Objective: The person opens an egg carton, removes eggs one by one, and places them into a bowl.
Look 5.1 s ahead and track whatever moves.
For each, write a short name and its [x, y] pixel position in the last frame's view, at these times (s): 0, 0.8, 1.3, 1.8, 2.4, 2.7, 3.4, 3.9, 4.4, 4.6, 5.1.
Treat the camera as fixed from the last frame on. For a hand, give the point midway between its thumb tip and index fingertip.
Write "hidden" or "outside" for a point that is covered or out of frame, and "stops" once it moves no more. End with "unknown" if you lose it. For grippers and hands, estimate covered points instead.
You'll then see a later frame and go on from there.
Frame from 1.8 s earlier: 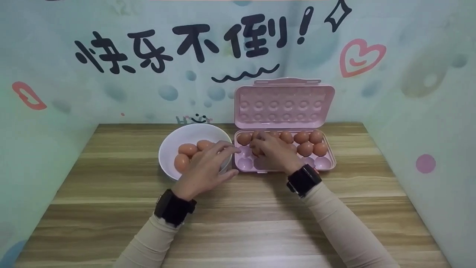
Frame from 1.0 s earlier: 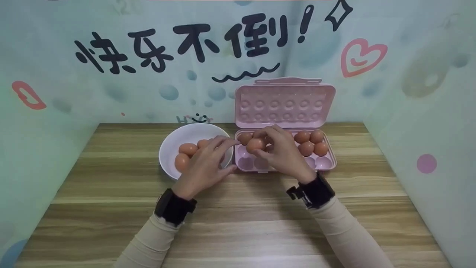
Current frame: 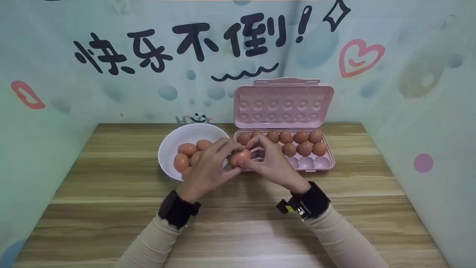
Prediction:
brown egg: [240, 158] [204, 147] [180, 155] [180, 160] [180, 161] [182, 162] [181, 165] stops
left hand: [241, 152] [206, 142] [184, 150] [182, 153] [184, 156] [184, 155] [226, 141] [237, 143] [241, 147] stops
right hand: [242, 151] [260, 134] [262, 134] [262, 134] [263, 133] [265, 133] [271, 139] [272, 143] [272, 148] stops

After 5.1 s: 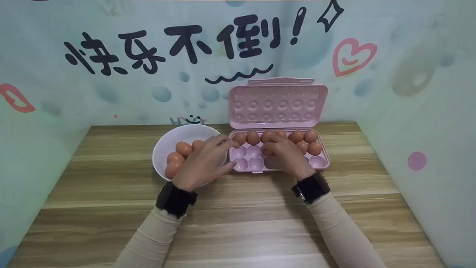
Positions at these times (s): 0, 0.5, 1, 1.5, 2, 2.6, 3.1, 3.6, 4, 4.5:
brown egg: [269, 149] [267, 143] [257, 146] [249, 152] [220, 151] [186, 152] [176, 148] [179, 148] [183, 150] [183, 150]
left hand: [236, 149] [239, 145] [247, 143] [250, 146] [222, 146] [186, 146] [176, 143] [178, 140] [182, 139] [202, 136]
right hand: [266, 152] [260, 138] [253, 139] [248, 143] [257, 136] [259, 136] [258, 136] [258, 137] [260, 136] [276, 132]

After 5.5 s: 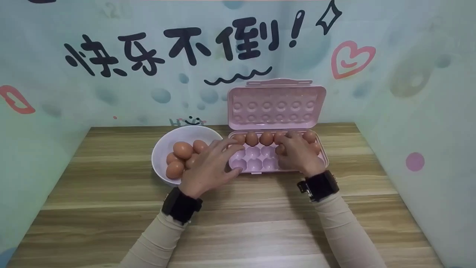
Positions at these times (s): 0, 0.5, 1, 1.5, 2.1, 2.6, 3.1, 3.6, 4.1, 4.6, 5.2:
brown egg: [282, 150] [282, 150] [273, 142] [252, 150] [244, 155] [231, 149] [210, 152] [193, 162] stops
left hand: [241, 152] [243, 153] [242, 147] [244, 146] [246, 149] [234, 143] [213, 147] [197, 155] [191, 158] [195, 155] [216, 149]
right hand: [279, 145] [281, 147] [269, 138] [252, 143] [245, 147] [249, 142] [263, 134] [263, 138] [263, 139] [266, 138] [288, 135]

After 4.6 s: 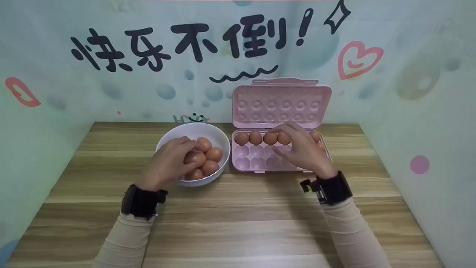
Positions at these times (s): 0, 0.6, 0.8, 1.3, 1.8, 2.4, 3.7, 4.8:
brown egg: [303, 149] [303, 149] [300, 150] [299, 150] [299, 151] [289, 142] [251, 152] [183, 145]
left hand: [199, 152] [220, 146] [229, 147] [247, 150] [250, 154] [250, 148] [253, 145] [184, 139]
right hand: [270, 137] [293, 135] [295, 139] [298, 144] [302, 149] [287, 136] [253, 144] [268, 133]

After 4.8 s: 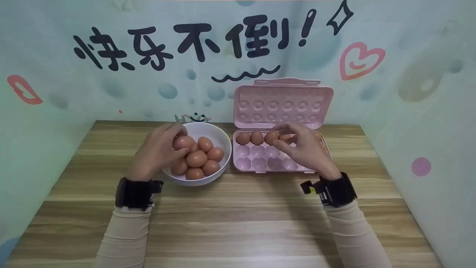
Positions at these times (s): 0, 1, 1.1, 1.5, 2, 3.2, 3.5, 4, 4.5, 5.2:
brown egg: [184, 144] [174, 155] [174, 155] [170, 157] stops
brown egg: hidden hidden hidden hidden hidden [316, 151] [316, 149] [308, 145] [276, 144] [247, 150]
left hand: [185, 138] [174, 149] [174, 149] [184, 142] [212, 137] [253, 152] [251, 150] [249, 150] [254, 143] [248, 143]
right hand: [270, 133] [272, 133] [273, 132] [282, 127] [300, 130] [316, 151] [313, 147] [303, 142] [274, 139] [249, 142]

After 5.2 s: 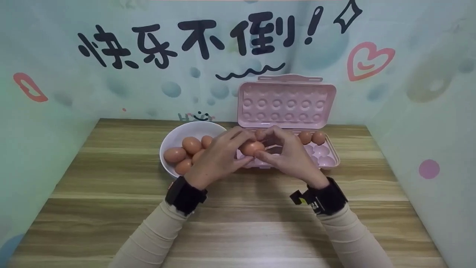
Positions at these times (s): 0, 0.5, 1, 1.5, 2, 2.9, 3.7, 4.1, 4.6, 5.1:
brown egg: [253, 148] [217, 151] [191, 164] [187, 170] [189, 171] hidden hidden hidden hidden hidden
brown egg: [247, 137] [247, 137] [247, 137] [247, 137] [247, 137] [247, 137] [245, 137] [245, 136] [245, 136] [255, 132]
left hand: [254, 142] [219, 146] [193, 160] [187, 165] [196, 158] [226, 151] [222, 150] [222, 151] [222, 150] [222, 141]
right hand: [255, 141] [260, 139] [266, 140] [269, 141] [271, 139] [253, 128] [241, 135] [240, 134] [240, 135] [252, 128]

